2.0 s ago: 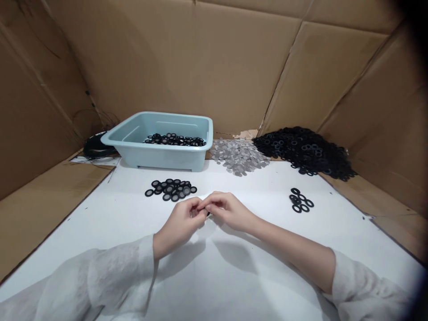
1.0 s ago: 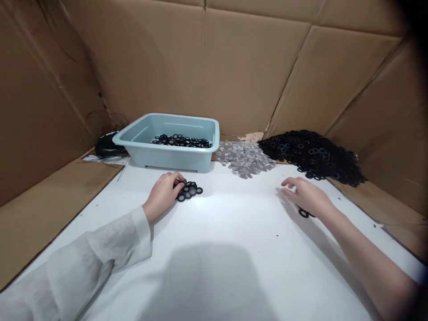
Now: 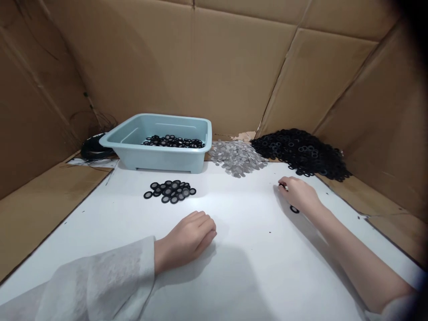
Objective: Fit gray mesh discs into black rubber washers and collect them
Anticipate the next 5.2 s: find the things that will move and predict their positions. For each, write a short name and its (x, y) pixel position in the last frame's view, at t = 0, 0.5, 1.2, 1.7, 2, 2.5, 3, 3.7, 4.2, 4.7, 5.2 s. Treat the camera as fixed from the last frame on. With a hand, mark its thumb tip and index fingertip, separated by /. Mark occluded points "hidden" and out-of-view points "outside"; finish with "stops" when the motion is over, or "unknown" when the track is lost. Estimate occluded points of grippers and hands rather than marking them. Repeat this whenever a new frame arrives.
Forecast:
black rubber washer: (284, 186) (211, 218) (204, 204) (202, 202) (200, 199) (201, 198) (199, 199) (200, 199) (204, 202) (205, 205) (205, 207)
gray mesh disc: hidden hidden hidden hidden (252, 163) (252, 162) (248, 163) (203, 203) (204, 205) (205, 209) (205, 210)
left hand: (214, 232)/(213, 242) (209, 210)/(207, 220) (203, 200)/(203, 207) (201, 198)/(200, 207) (197, 196)/(199, 205) (201, 199)/(199, 204) (202, 202)/(202, 194) (199, 200)/(200, 196) (203, 204)/(203, 204) (204, 206)/(204, 212) (205, 208)/(200, 215)
right hand: (282, 186)/(278, 185) (207, 225)/(199, 214) (247, 170)/(245, 168) (252, 167)/(250, 170) (252, 166)/(248, 166) (251, 167)/(248, 163) (245, 164)/(247, 163) (203, 206)/(206, 204) (202, 208)/(207, 209) (203, 213)/(209, 211) (204, 213)/(210, 212)

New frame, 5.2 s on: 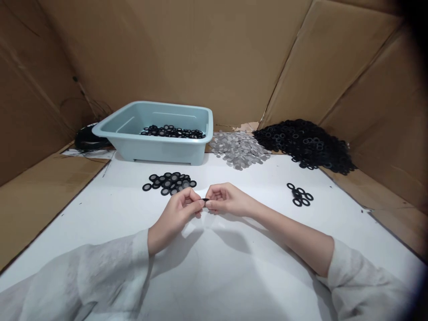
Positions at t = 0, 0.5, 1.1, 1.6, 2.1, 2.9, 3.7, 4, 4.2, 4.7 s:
left hand: (204, 201)/(199, 207) (205, 196)/(201, 207) (205, 199)/(199, 207) (202, 195)/(199, 206) (206, 200)/(199, 208) (203, 195)/(199, 209) (203, 195)/(199, 209) (207, 198)/(199, 209) (206, 200)/(196, 208) (200, 193)/(199, 207)
right hand: (203, 206)/(209, 205) (204, 204)/(211, 204) (202, 203)/(206, 206) (202, 205)/(210, 210) (204, 205)/(205, 208) (203, 202)/(207, 206) (204, 203)/(206, 205) (205, 200)/(209, 204) (206, 198)/(209, 203) (201, 197)/(209, 203)

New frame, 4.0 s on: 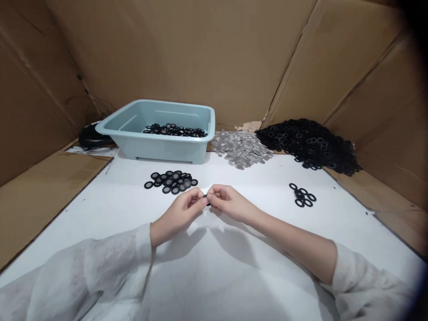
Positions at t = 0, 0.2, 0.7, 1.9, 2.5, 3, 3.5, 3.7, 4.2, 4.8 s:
left hand: (208, 197)/(200, 207) (207, 198)/(197, 206) (201, 192)/(200, 206) (204, 198)/(196, 207) (204, 197)/(202, 203) (204, 199)/(204, 204) (204, 198)/(198, 204) (204, 197)/(198, 205) (202, 202)/(204, 207) (202, 204)/(201, 209)
right hand: (206, 198)/(209, 203) (207, 197)/(210, 202) (202, 196)/(210, 202) (204, 202)/(202, 191) (204, 200)/(198, 192) (206, 197)/(194, 197) (204, 199)/(197, 195) (204, 199)/(202, 193) (206, 199)/(195, 200) (207, 204)/(195, 203)

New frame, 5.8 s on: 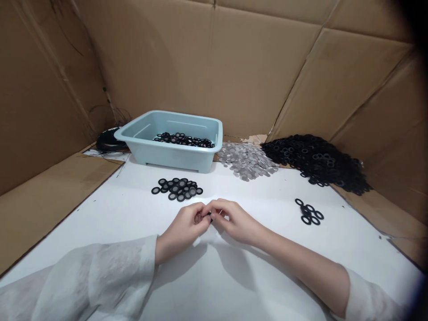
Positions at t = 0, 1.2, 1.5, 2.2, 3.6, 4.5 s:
black rubber washer: (299, 202) (297, 198) (291, 190) (210, 204) (211, 205) (208, 201)
gray mesh disc: hidden hidden hidden hidden (264, 166) (217, 201)
left hand: (209, 217)/(205, 222) (184, 178)/(185, 176) (196, 191)/(198, 196) (209, 201)/(209, 205) (211, 204)/(211, 208) (208, 200)/(205, 208)
right hand: (214, 215)/(201, 217) (300, 200)/(293, 197) (291, 192)/(287, 188) (258, 173)/(258, 169) (260, 165)/(264, 164) (218, 203)/(222, 200)

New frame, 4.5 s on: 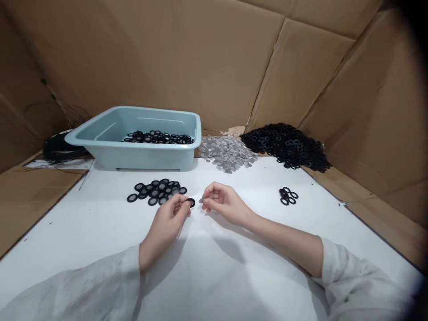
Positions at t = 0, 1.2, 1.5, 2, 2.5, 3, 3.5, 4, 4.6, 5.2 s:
black rubber washer: (191, 202) (197, 212) (198, 210) (198, 213) (196, 215) (199, 208) (199, 213) (199, 210) (200, 215) (201, 215)
gray mesh disc: (201, 201) (197, 214) (197, 212) (197, 213) (196, 217) (199, 210) (199, 213) stops
left hand: (192, 201)/(190, 209) (196, 207)/(193, 220) (195, 205)/(193, 219) (196, 203)/(194, 222) (196, 214)/(188, 220) (197, 209)/(190, 217) (199, 207)/(197, 218) (198, 211)/(190, 218) (202, 208)/(197, 220) (199, 207)/(194, 219)
right hand: (203, 202)/(206, 199) (194, 214)/(202, 213) (194, 212)/(201, 212) (196, 215)/(200, 217) (193, 221)/(198, 222) (198, 210)/(203, 212) (197, 214)/(202, 217) (199, 213)/(203, 215) (196, 217)/(203, 220) (199, 216)/(205, 219)

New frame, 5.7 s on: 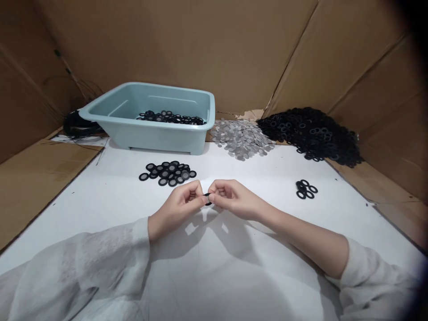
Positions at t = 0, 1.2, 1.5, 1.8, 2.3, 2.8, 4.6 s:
left hand: (210, 196)/(199, 204) (208, 195)/(198, 203) (207, 190)/(198, 200) (209, 193)/(206, 198) (206, 198)/(204, 204) (205, 197)/(203, 203) (188, 184)/(194, 193)
right hand: (208, 199)/(212, 202) (207, 193)/(212, 200) (208, 197)/(205, 184) (208, 198)/(198, 189) (208, 197)/(199, 198) (210, 197)/(198, 193) (299, 178)/(294, 180)

